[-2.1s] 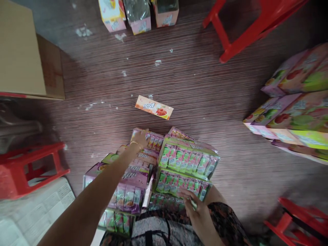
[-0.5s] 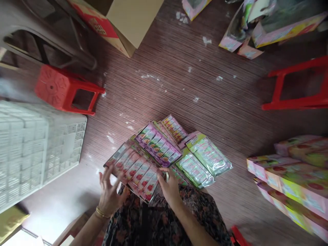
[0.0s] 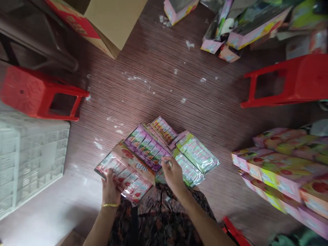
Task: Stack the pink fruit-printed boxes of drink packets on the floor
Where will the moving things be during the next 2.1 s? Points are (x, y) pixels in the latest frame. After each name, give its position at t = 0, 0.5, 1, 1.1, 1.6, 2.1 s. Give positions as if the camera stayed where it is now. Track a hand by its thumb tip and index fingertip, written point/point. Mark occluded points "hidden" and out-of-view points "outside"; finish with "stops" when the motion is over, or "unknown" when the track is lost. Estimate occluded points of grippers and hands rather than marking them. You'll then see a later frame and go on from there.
peach-pink box of red grapefruit drink packets: (129, 161) (136, 142) stops
pink box of yellow-and-pink drink packets: (164, 130) (164, 130) (164, 127) (163, 127) (163, 126) (171, 114)
right hand: (163, 161)/(161, 160) (210, 141)/(206, 140) (211, 166)/(214, 160) (212, 165)/(215, 160) (211, 163)/(215, 158) (209, 166)/(213, 160)

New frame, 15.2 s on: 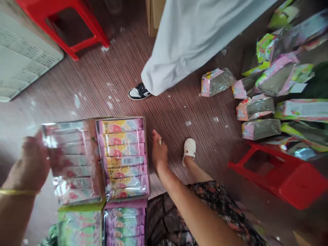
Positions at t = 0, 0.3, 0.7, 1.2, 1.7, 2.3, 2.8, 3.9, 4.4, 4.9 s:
right hand: (155, 136)/(150, 131) (147, 137)/(141, 133) (163, 171)/(162, 165) (169, 156)/(166, 164) (146, 137)/(140, 143) (149, 139)/(144, 144) (146, 133)/(144, 136) (148, 133)/(146, 136) (151, 131)/(149, 135) (165, 158)/(163, 162)

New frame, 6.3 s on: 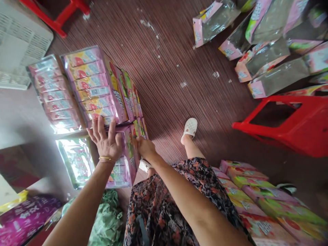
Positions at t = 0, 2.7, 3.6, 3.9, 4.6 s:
left hand: (121, 133)/(115, 119) (122, 133)/(120, 120) outside/(12, 231) (41, 149)/(45, 154) (59, 108)/(71, 111)
right hand: (140, 142)/(140, 145) (153, 136)/(151, 142) (24, 163)/(41, 149) (38, 107)/(43, 94) (54, 109)/(51, 92)

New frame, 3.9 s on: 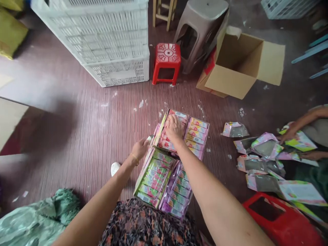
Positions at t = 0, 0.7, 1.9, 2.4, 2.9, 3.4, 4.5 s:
left hand: (147, 141)/(148, 146) (161, 122)/(160, 126) (154, 141)/(153, 145) (152, 139)/(152, 144) (153, 139)/(153, 142) (154, 139)/(153, 141) (150, 154)/(149, 157)

